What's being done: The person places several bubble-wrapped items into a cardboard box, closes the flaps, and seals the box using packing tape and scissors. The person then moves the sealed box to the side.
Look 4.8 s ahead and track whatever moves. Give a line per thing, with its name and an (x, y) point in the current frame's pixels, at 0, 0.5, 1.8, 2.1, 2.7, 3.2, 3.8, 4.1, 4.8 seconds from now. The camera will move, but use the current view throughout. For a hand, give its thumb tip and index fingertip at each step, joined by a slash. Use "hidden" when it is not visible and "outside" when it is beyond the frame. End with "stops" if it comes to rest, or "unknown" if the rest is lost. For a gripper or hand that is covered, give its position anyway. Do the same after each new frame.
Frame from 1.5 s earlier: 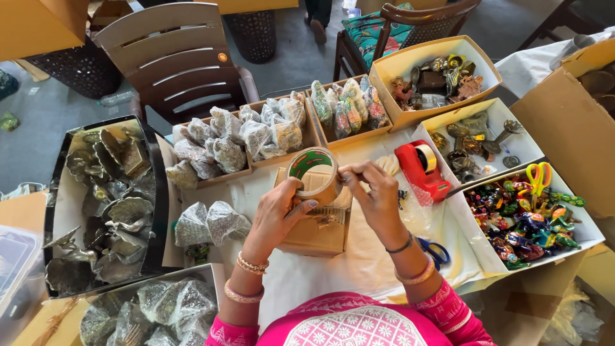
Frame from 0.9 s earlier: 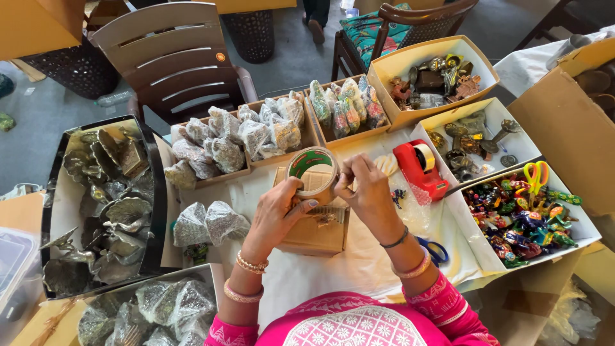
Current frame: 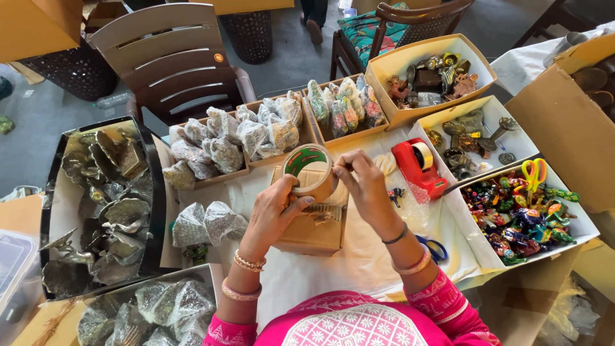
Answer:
right hand: (338, 168)/(343, 164) (338, 176)/(343, 173) (346, 171)/(343, 173) (340, 176)/(344, 172) stops

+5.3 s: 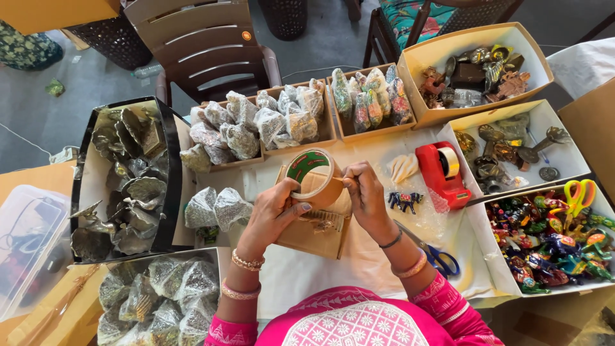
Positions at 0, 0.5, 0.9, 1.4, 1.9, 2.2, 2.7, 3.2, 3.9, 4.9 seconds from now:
brown packing tape roll: (314, 178) (313, 178) (309, 179) (302, 184) (308, 202) (310, 200) (310, 201) (310, 203) (299, 202) (302, 212)
left hand: (309, 204)/(297, 189) (309, 206)/(296, 190) (293, 193)/(294, 190) (283, 197)/(288, 181) (287, 212)/(291, 187) (291, 214)/(299, 193) (291, 219)/(303, 194) (292, 212)/(286, 189) (286, 213)/(283, 192) (287, 221)/(296, 198)
right hand: (344, 177)/(348, 176) (339, 172)/(346, 171) (361, 152)/(361, 153) (351, 185)/(352, 184) (376, 208)/(375, 209) (412, 201)/(399, 195) (347, 212)/(349, 208) (341, 214)/(346, 199) (367, 212)/(364, 215) (355, 217)/(356, 213)

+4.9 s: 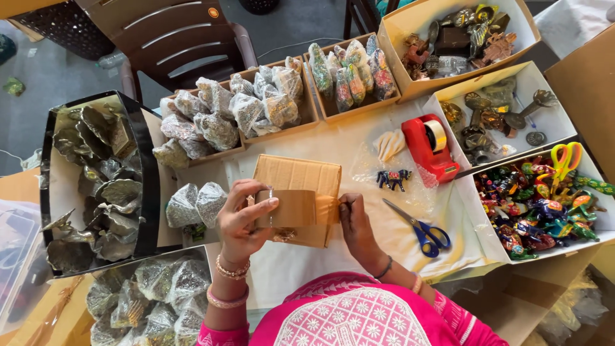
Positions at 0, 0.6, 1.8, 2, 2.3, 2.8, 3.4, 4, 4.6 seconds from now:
brown packing tape roll: (286, 209) (289, 211) (213, 199) (215, 200) (224, 203) (223, 202) (224, 203) (233, 197) (221, 207)
small cardboard box: (297, 201) (294, 206) (283, 209) (281, 209) (277, 209) (275, 217) (276, 213) (294, 206) (291, 208)
blue-handled scissors: (418, 227) (418, 227) (418, 227) (418, 227) (418, 227) (418, 227) (418, 227) (418, 227) (415, 239)
left hand: (270, 222)/(275, 199) (269, 227)/(279, 202) (207, 204)/(232, 191) (216, 208)/(235, 188) (223, 201)/(238, 186) (242, 214)/(246, 192) (245, 214)/(246, 192) (236, 208)/(219, 184) (214, 209)/(207, 196)
right hand: (342, 206)/(343, 201) (355, 211)/(361, 204) (321, 223)/(294, 209) (320, 224)/(292, 210) (317, 225)/(288, 211) (287, 225)/(261, 207) (310, 211)/(289, 189) (393, 207)/(392, 187) (424, 259)/(431, 236)

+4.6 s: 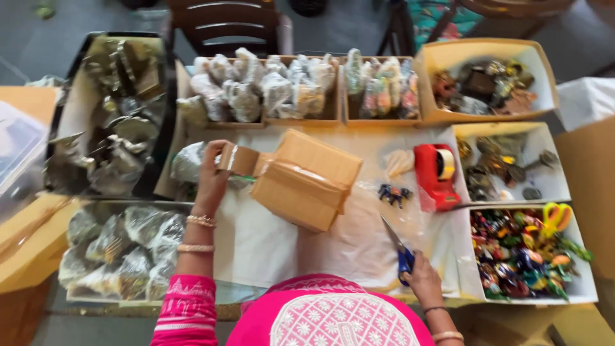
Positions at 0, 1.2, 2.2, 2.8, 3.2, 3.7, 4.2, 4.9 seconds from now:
brown packing tape roll: (238, 161) (250, 153) (244, 150) (241, 150) (241, 149) (240, 150) (242, 151) (220, 144)
blue-handled scissors: (402, 250) (267, 232) (259, 222) (249, 231) (258, 227) (254, 224) (253, 203) (247, 206)
left hand: (231, 161)/(229, 147) (236, 156)/(233, 132) (230, 156)/(226, 130) (226, 156)/(225, 128) (226, 154)/(224, 126) (225, 155)/(224, 127) (228, 155)/(225, 129) (206, 139)/(207, 122)
right hand: (404, 271)/(416, 251) (260, 247)/(255, 251) (245, 235)/(243, 240) (238, 245)/(233, 248) (250, 241)/(240, 246) (243, 239)/(236, 245) (243, 215)/(238, 223) (242, 218)/(238, 229)

